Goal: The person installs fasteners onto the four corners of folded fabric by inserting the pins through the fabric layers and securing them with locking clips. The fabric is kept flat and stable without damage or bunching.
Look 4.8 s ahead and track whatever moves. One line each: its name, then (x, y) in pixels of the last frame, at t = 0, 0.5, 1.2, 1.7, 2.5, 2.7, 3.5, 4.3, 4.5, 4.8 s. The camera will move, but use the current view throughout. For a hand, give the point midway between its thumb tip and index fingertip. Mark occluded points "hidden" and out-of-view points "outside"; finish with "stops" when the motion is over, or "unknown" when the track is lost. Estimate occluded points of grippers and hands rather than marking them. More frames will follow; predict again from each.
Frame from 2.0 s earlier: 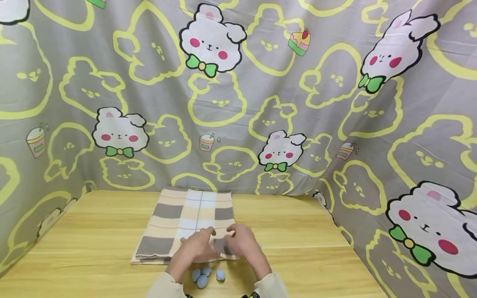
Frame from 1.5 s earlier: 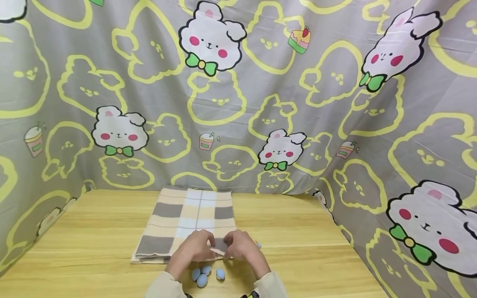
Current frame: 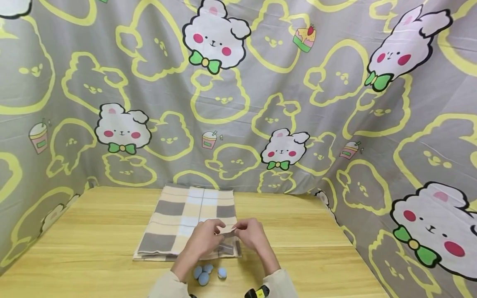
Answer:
small blue fastener pin: (261, 244) (261, 244) (261, 244) (261, 244) (262, 245) (262, 245) (239, 233) (230, 232) stops
right hand: (234, 234) (231, 234) (232, 232) (253, 226) (263, 245) (265, 244) (238, 237) (229, 237) stops

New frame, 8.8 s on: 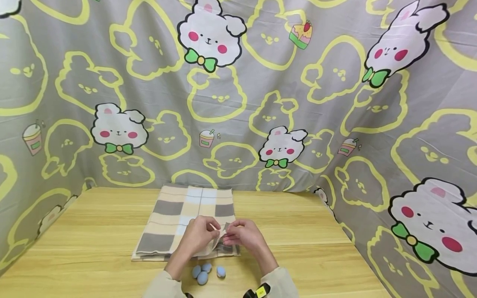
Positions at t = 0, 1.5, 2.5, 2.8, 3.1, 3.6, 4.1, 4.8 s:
round blue fastener cap: (196, 272) (195, 270) (210, 223) (218, 218) stops
left hand: (219, 234) (195, 269) (210, 227) (220, 218) stops

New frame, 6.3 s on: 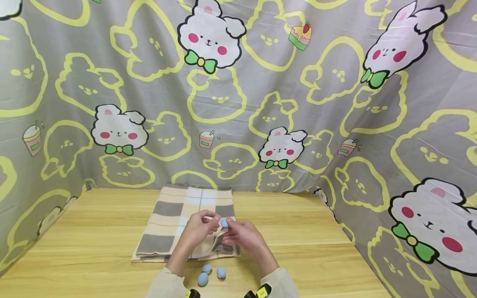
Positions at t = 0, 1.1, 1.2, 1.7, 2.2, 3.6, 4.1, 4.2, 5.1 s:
round blue fastener cap: (224, 223) (224, 228) (224, 228) (225, 227) (223, 227) (214, 218) (190, 213) (186, 214) (180, 220)
left hand: (220, 220) (223, 225) (223, 225) (224, 236) (224, 240) (211, 230) (188, 224) (185, 225) (178, 231)
right hand: (224, 226) (223, 228) (223, 228) (224, 228) (224, 228) (227, 230) (228, 230) (228, 231) (225, 238)

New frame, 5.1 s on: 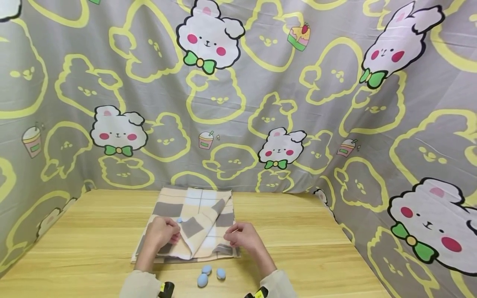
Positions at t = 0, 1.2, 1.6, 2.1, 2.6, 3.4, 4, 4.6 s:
small blue fastener pin: hidden hidden hidden hidden hidden hidden (255, 244) (244, 239)
left hand: (177, 232) (185, 225) (212, 230) (223, 241) (226, 240) (214, 233) stops
right hand: (225, 238) (226, 254) (227, 246) (228, 238) (227, 237) (244, 229) (258, 246) (259, 243)

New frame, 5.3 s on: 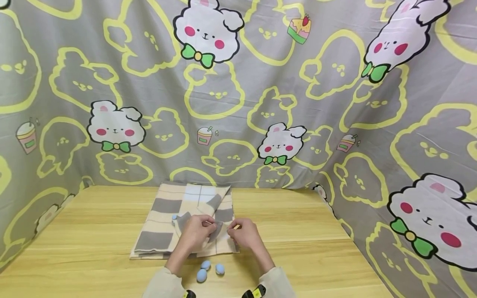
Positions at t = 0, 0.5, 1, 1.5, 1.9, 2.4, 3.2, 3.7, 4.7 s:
left hand: (216, 228) (217, 229) (218, 230) (216, 226) (219, 230) (222, 234) stops

